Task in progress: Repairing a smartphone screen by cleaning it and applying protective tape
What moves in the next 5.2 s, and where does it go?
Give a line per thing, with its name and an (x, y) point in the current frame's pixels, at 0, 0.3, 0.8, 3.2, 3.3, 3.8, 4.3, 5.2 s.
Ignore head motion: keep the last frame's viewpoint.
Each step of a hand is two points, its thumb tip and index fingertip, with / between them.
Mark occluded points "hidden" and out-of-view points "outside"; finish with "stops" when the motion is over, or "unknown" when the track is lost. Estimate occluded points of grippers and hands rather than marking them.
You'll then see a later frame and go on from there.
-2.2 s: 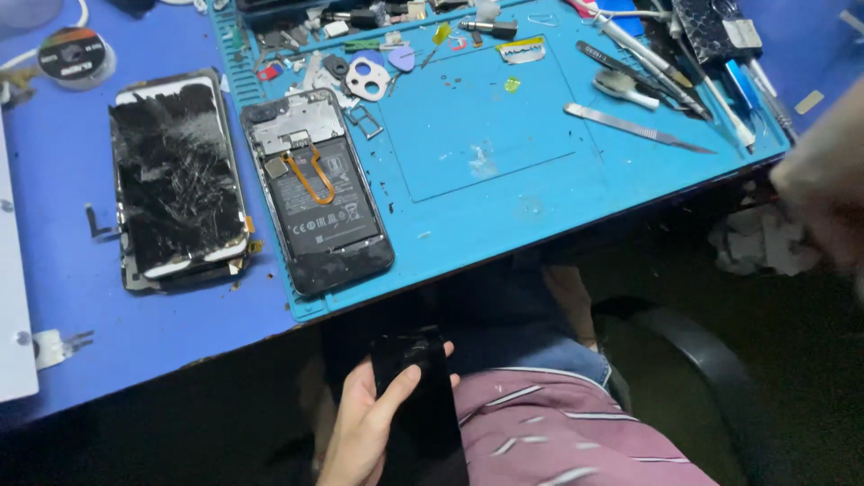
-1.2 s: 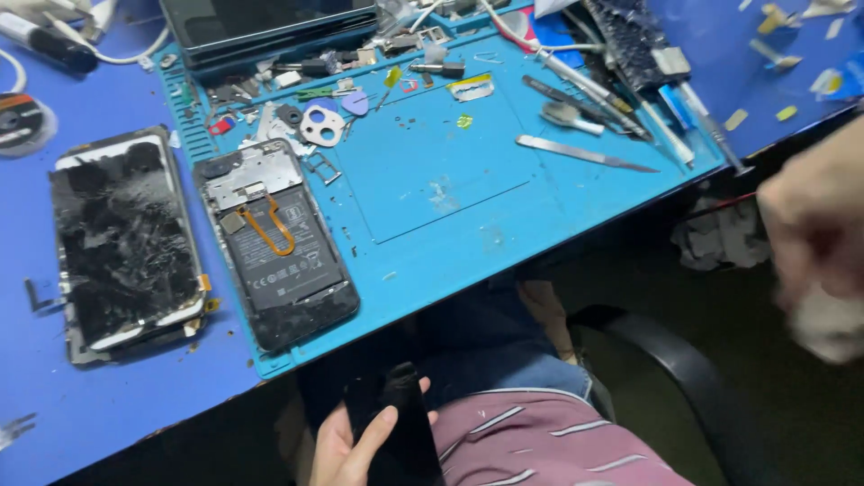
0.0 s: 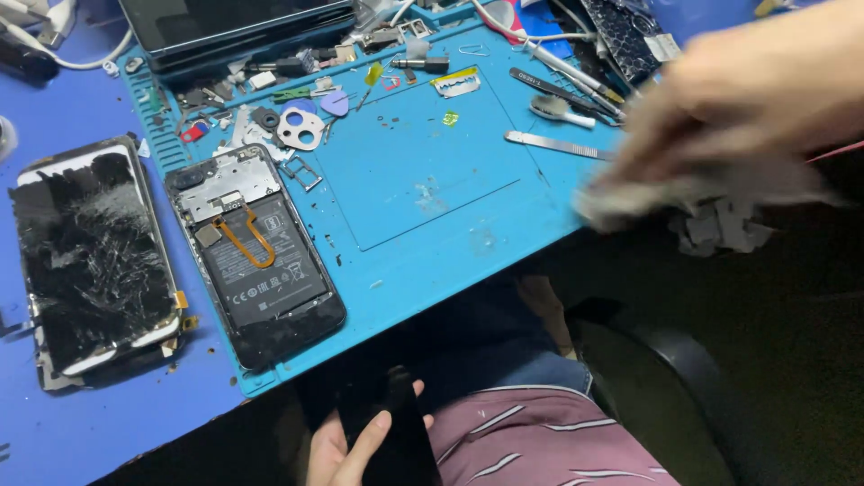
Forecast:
black cracked phone screen: (386, 435) (389, 443) (394, 441) (503, 375) (512, 363) (516, 284) (519, 183) (499, 189)
grey frayed rag: (682, 186) (753, 271) (592, 150) hidden hidden (643, 39) stops
flat metal scalpel: (564, 147) (564, 147) (564, 147) (564, 147) (564, 147) (564, 147) (564, 147) (598, 124)
left hand: (391, 414)/(398, 384) (389, 415)/(399, 385) (387, 412)/(399, 385) (513, 363)/(510, 309) (522, 348)/(520, 290) (533, 247)/(503, 166) (522, 245)/(511, 141) (522, 249)/(492, 97)
right hand: (639, 182)/(583, 196) (745, 225)/(697, 259) (583, 149)/(545, 160) (614, 239)/(599, 182) (605, 297)/(580, 277) (597, 241)/(588, 253) (602, 190)/(575, 188) (618, 129)/(606, 113)

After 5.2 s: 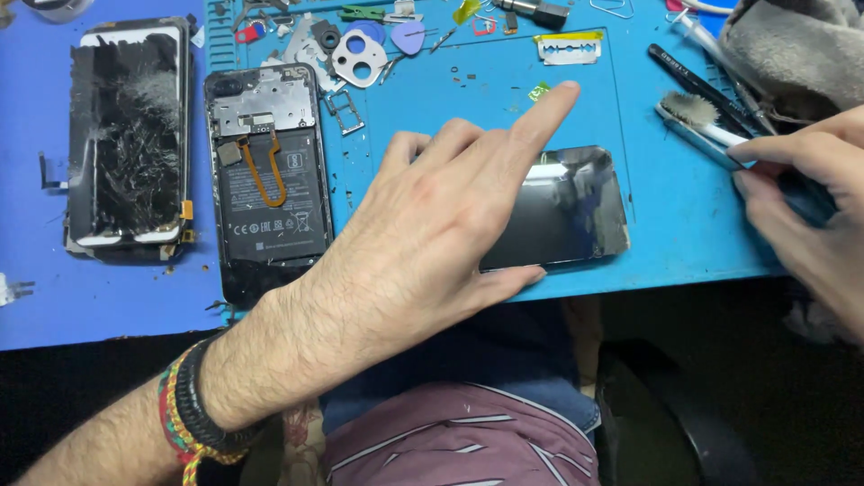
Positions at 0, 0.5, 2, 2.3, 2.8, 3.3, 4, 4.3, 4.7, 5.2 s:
black cracked phone screen: (533, 209) (531, 204) (474, 220) (488, 219) (480, 223) (493, 223) stops
white tissue wipe: hidden hidden (590, 216) (557, 229) (559, 176) (569, 162) (567, 231) (562, 237) (538, 161) (423, 189)
flat metal scalpel: (722, 155) (727, 164) (742, 192) stops
left hand: (539, 286)/(561, 90) (533, 278)/(539, 124) (458, 371)/(494, 336) (487, 319)/(515, 276) (490, 315)/(495, 280) (464, 336)/(467, 333) (468, 328)/(477, 341) (470, 340)/(484, 343) (468, 354)/(484, 353) (465, 462)/(481, 462)
right hand: (748, 172)/(740, 145) (743, 180)/(741, 155) (656, 231)/(618, 206) (555, 300)/(534, 240) (507, 291)/(537, 184) (544, 261)/(536, 190) (556, 290)/(539, 224) (560, 302)/(531, 233) (529, 260)/(507, 200) (427, 282)/(399, 216)

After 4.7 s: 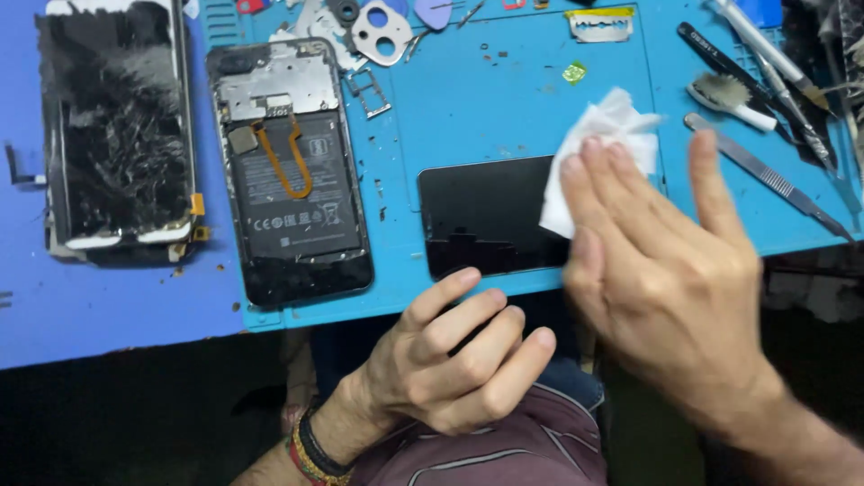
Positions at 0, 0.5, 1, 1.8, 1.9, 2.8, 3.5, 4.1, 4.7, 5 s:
white tissue wipe: (597, 155) (480, 187) (444, 261) (520, 245) (622, 164) (584, 237) (631, 257) (665, 199) (623, 176) (648, 173)
left hand: (526, 355)/(544, 354) (514, 459)/(526, 457) (523, 483)/(524, 464) outside/(531, 473) outside/(531, 473) outside/(538, 481) outside/(548, 482) (539, 484)/outside outside outside
right hand: (588, 257)/(558, 195) (488, 285)/(448, 216) (464, 314)/(420, 254) (535, 303)/(502, 235) (580, 255)/(564, 184) (565, 312)/(556, 232) (610, 312)/(605, 244) (618, 285)/(622, 223) (551, 250)/(556, 188) (579, 247)/(582, 178)

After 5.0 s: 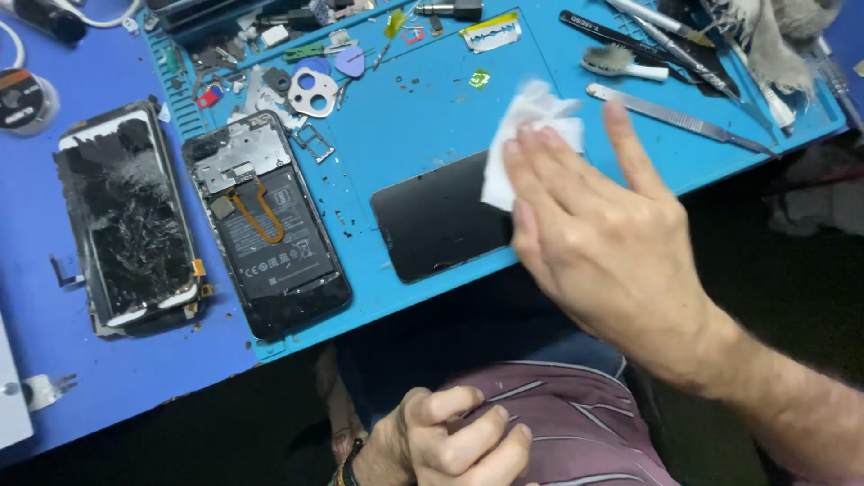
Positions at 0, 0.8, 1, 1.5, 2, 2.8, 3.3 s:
white tissue wipe: (529, 139) (493, 156) (519, 164) (518, 215) (422, 242) (487, 234) (457, 229)
left hand: (512, 453)/(525, 441) (540, 470)/(528, 437) (537, 453)/(528, 425) (539, 447)/(525, 419) (515, 415)/(530, 426) (557, 475)/(533, 448) (563, 484)/(539, 449)
right hand: (494, 214)/(481, 158) (486, 225)/(473, 167) (510, 237)/(485, 183) (515, 263)/(482, 218) (435, 277)/(397, 234) (494, 300)/(459, 246) (475, 296)/(438, 244)

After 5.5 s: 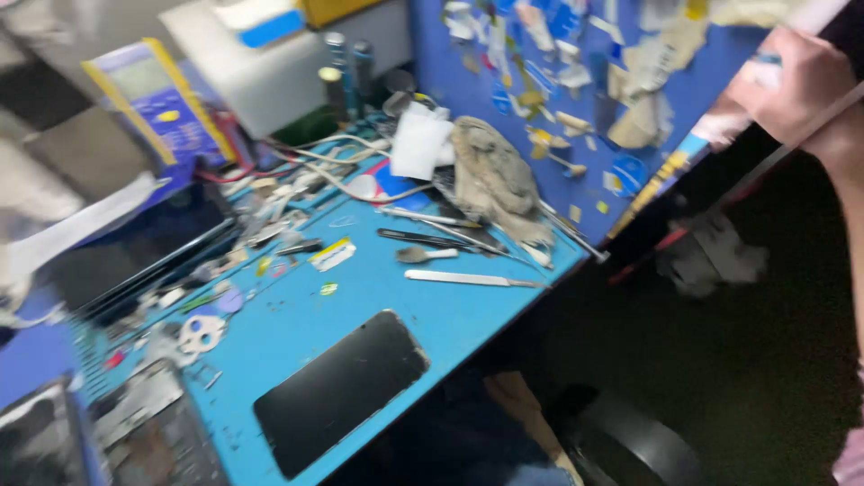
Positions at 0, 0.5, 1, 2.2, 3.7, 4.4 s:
roll of masking tape: hidden hidden (507, 412) outside (406, 286) (449, 267)

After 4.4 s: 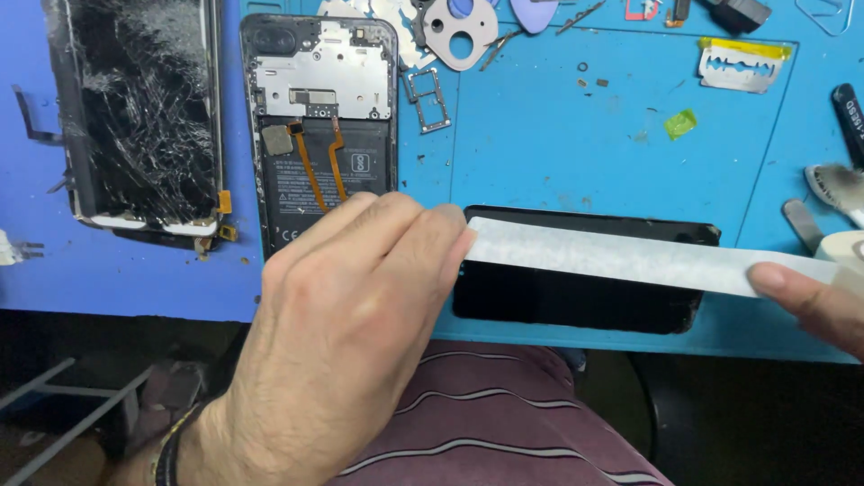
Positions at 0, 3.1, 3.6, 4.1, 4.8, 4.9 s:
roll of masking tape: (844, 263) (826, 262) (824, 262) (830, 267) (839, 244) (856, 241)
left hand: (459, 230)/(442, 247) (410, 244)/(426, 266) (410, 247)/(426, 263) (390, 254)/(420, 276) (431, 266)/(460, 233) (472, 344)/(493, 270)

